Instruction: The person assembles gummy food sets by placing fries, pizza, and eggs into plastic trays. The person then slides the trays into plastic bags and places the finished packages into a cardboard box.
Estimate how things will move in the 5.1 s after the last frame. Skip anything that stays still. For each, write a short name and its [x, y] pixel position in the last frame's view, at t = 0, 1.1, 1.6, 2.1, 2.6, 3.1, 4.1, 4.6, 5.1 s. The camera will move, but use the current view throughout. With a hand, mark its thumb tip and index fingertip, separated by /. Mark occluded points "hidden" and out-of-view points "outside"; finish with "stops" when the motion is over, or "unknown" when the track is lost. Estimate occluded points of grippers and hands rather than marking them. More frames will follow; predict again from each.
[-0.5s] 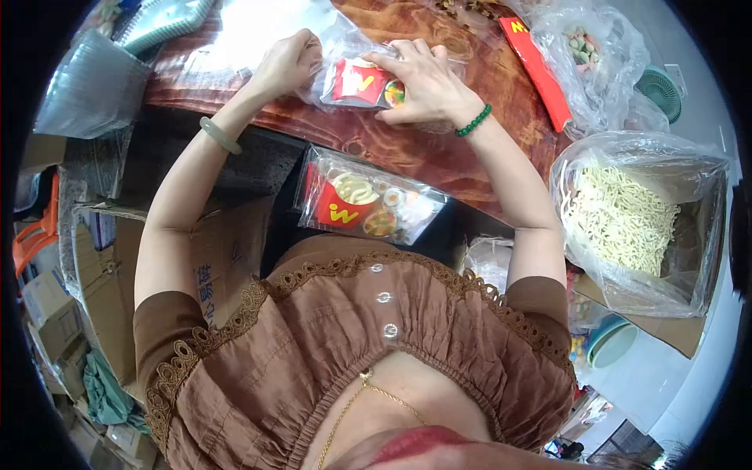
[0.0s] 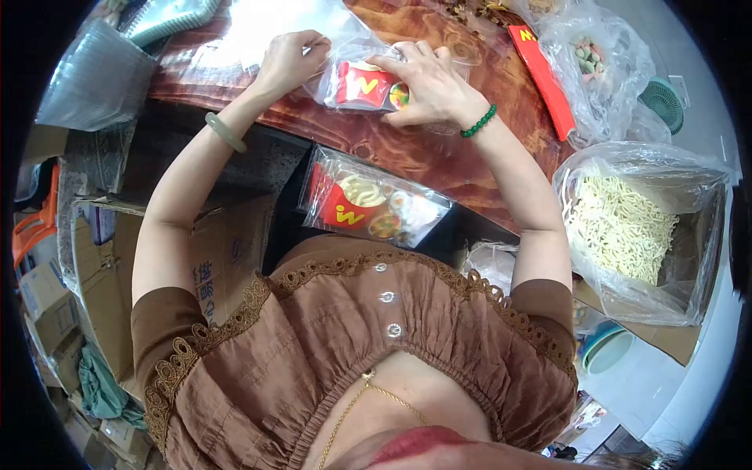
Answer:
clear tray of gummy fries, pizza and egg: [391, 90] [380, 94] [377, 135] [373, 182] [374, 177] [382, 172] [446, 173] [376, 212] [357, 206]
clear plastic packaging bag: [378, 82] [380, 93] [562, 170] [375, 170] [375, 167] [382, 167] [448, 179] [377, 210] [358, 204]
stack of bagged gummy food sets: [375, 202] [375, 202] [375, 202] [375, 202] [375, 202] [375, 202] hidden [369, 212] [336, 204]
left hand: [328, 54]/[324, 44] [360, 73]/[371, 54] [542, 175]/[556, 163] [345, 85]/[355, 87] [349, 91]/[357, 87] [351, 103]/[357, 92] [408, 279]/[454, 287] [351, 214]/[297, 154] [327, 206]/[320, 173]
right hand: [394, 112]/[372, 59] [426, 135]/[414, 89] [498, 119]/[503, 68] [426, 82]/[427, 91] [359, 73]/[348, 63] [448, 82]/[432, 82] [526, 162]/[476, 132] [417, 220]/[438, 191] [396, 235]/[410, 202]

